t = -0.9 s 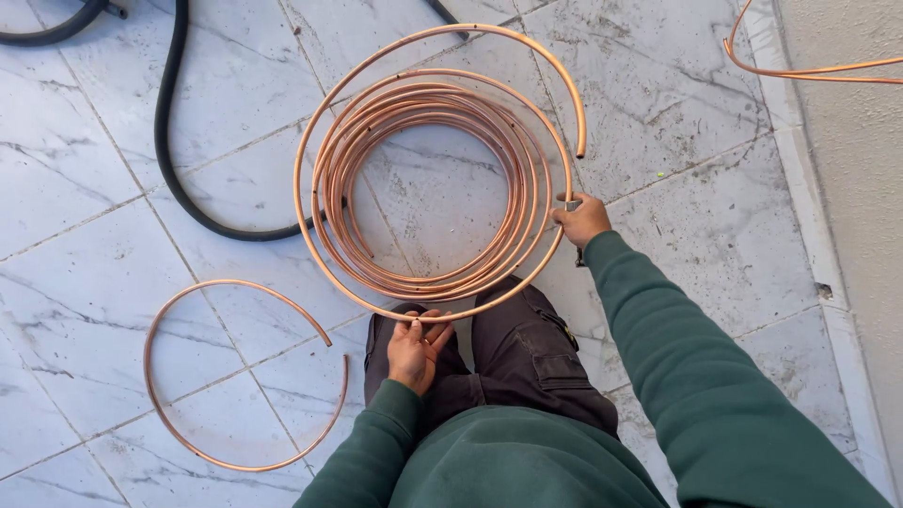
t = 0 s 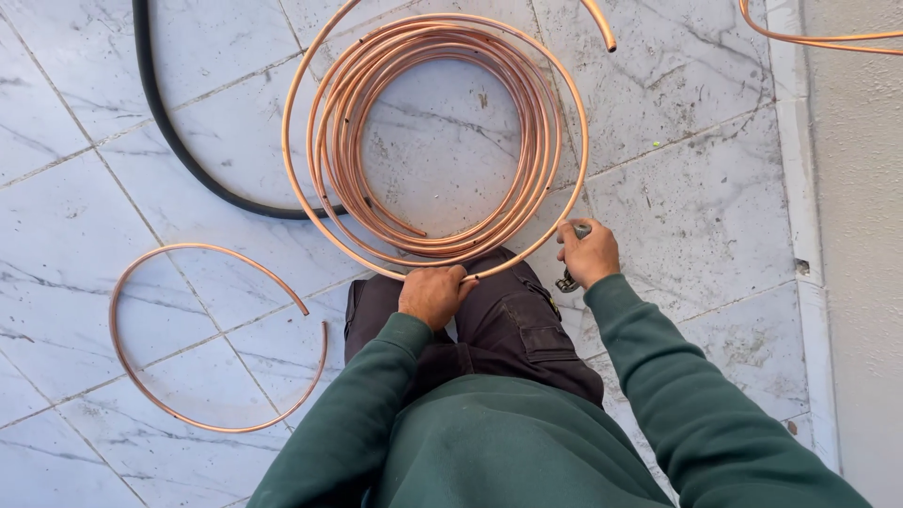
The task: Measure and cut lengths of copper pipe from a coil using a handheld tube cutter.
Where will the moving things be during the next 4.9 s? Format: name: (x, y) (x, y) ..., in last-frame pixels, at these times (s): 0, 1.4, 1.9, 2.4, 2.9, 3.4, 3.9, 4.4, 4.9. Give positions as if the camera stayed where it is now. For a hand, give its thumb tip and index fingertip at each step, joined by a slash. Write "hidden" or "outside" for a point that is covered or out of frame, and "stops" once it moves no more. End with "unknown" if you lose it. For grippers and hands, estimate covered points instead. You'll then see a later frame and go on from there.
large coil of copper pipe: (437, 141) (456, 150) stops
gray handheld tube cutter: (573, 265) (505, 289) stops
left hand: (477, 283)/(458, 286) (499, 276)/(492, 252) (504, 272)/(498, 246) (503, 273)/(496, 246) (502, 274)/(496, 250) (498, 275)/(495, 251) (498, 274)/(497, 250) (497, 278)/(496, 255) (498, 279)/(495, 258)
right hand: (561, 221)/(564, 230) (504, 295)/(499, 289) (527, 309)/(510, 301) (525, 312)/(508, 311) (532, 302)/(507, 312) (520, 307)/(507, 314) (522, 308)/(508, 315) (503, 313)/(512, 314) (502, 303)/(504, 324)

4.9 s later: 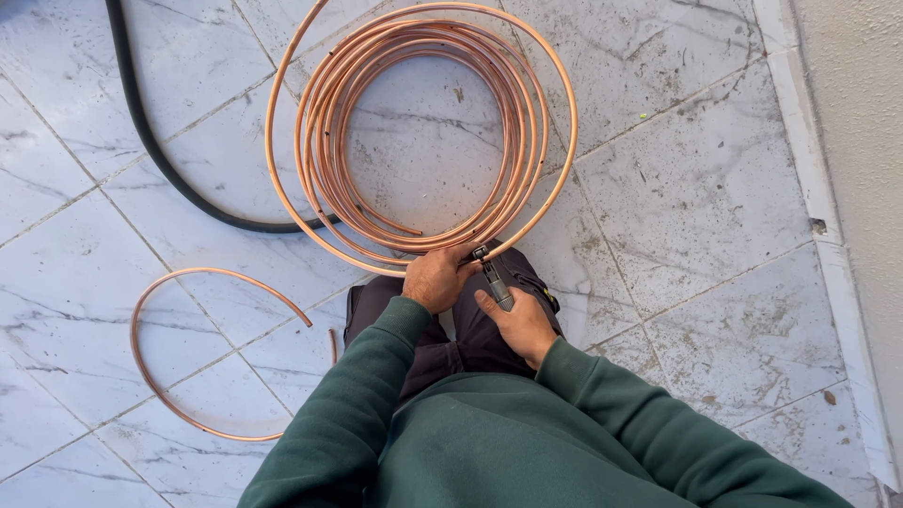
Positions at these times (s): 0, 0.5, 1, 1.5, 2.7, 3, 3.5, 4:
large coil of copper pipe: (422, 138) (422, 144) (409, 148) stops
gray handheld tube cutter: (494, 278) (493, 274) (474, 261) (499, 297) (510, 295) (488, 263) (482, 273) (484, 258)
left hand: (480, 266)/(476, 246) (480, 286)/(472, 285) (460, 278)/(458, 244) (465, 279)/(457, 256) (475, 285)/(469, 281) (473, 286)/(458, 252) (465, 281)/(464, 262) (464, 281)/(452, 250)
right hand: (488, 290)/(493, 311) (486, 286)/(498, 261) (524, 251)/(543, 248) (492, 314)/(510, 295) (507, 326)/(527, 296) (474, 264)/(499, 243) (468, 297)/(468, 275) (460, 233)/(484, 224)

